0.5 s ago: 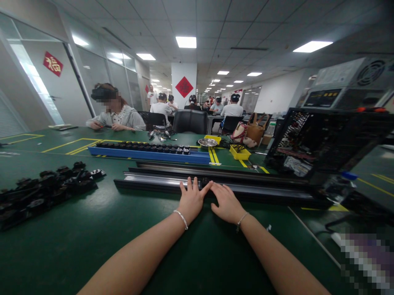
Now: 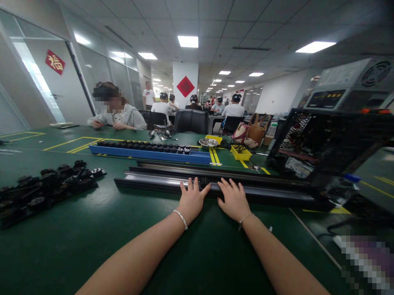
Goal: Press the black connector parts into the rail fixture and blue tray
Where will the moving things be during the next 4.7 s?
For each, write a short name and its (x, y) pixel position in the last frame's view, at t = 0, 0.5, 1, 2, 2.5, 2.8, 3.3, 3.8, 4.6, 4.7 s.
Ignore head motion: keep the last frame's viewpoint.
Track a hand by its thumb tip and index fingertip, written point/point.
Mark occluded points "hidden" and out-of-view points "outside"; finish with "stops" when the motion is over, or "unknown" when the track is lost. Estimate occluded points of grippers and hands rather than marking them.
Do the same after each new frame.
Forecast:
black plastic connector part: (204, 182) (202, 181) (199, 181) (193, 181) (190, 180) (188, 181) (187, 180) (184, 180) (181, 180) (180, 179)
right hand: (221, 197)/(218, 183) (220, 198)/(220, 191) (220, 198)/(220, 192) (220, 198)/(220, 192) (220, 198)/(220, 193) (220, 198)/(221, 193) (220, 198)/(220, 193) (220, 198)/(220, 192) (221, 199)/(219, 190) (220, 199)/(218, 187)

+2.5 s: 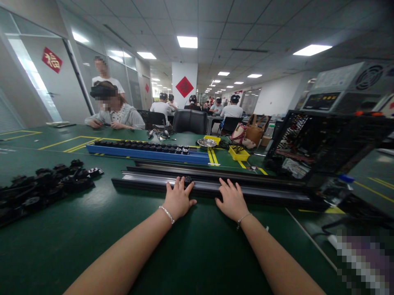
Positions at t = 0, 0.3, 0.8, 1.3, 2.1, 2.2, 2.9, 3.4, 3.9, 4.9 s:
black plastic connector part: (188, 180) (186, 181) (185, 180) (182, 180) (179, 180) (178, 180) (173, 179) (171, 178) (166, 177) (158, 176)
left hand: (196, 201)/(193, 183) (194, 200)/(191, 182) (193, 201)/(189, 182) (190, 201)/(187, 181) (184, 203)/(183, 181) (184, 203)/(182, 181) (183, 198)/(178, 178) (182, 190)/(178, 178) (177, 190)/(172, 177) (168, 189)/(163, 176)

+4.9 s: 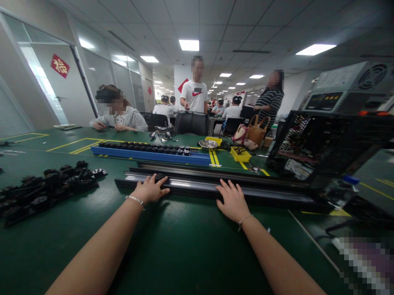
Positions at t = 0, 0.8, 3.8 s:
black plastic connector part: (159, 177) hidden (133, 174)

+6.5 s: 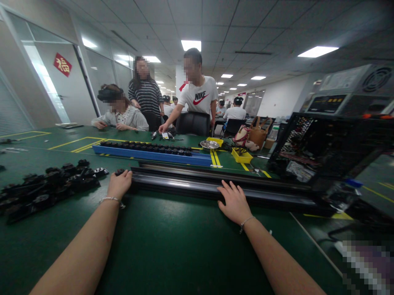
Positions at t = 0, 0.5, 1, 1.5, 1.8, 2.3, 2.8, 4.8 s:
black plastic connector part: hidden hidden (100, 172) (72, 174) (67, 175) hidden hidden hidden

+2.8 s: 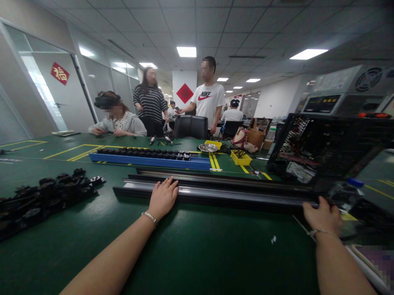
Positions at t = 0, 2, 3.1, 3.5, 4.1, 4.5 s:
black plastic connector part: (315, 205) (309, 200) (298, 198) (294, 198) (282, 196) (276, 196)
right hand: (307, 200)/(321, 198) (300, 197)/(308, 196) (291, 195)/(295, 195) (287, 196)/(291, 194) (277, 195)/(277, 192) (271, 195)/(272, 192)

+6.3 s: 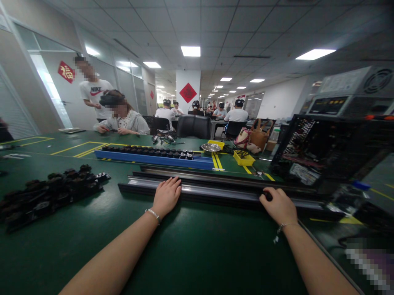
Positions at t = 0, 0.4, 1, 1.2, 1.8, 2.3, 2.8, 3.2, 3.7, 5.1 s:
black plastic connector part: (268, 195) (267, 195) (258, 194) (257, 194) (255, 194) (250, 194) (246, 194) (245, 193) (240, 193) (234, 194)
right hand: (263, 195)/(263, 192) (263, 195)/(263, 192) (254, 193)/(254, 191) (254, 194)/(254, 191) (250, 193)/(250, 190) (246, 193)/(246, 189) (242, 192)/(241, 187) (242, 192)/(240, 185) (239, 193)/(236, 186) (232, 195)/(229, 190)

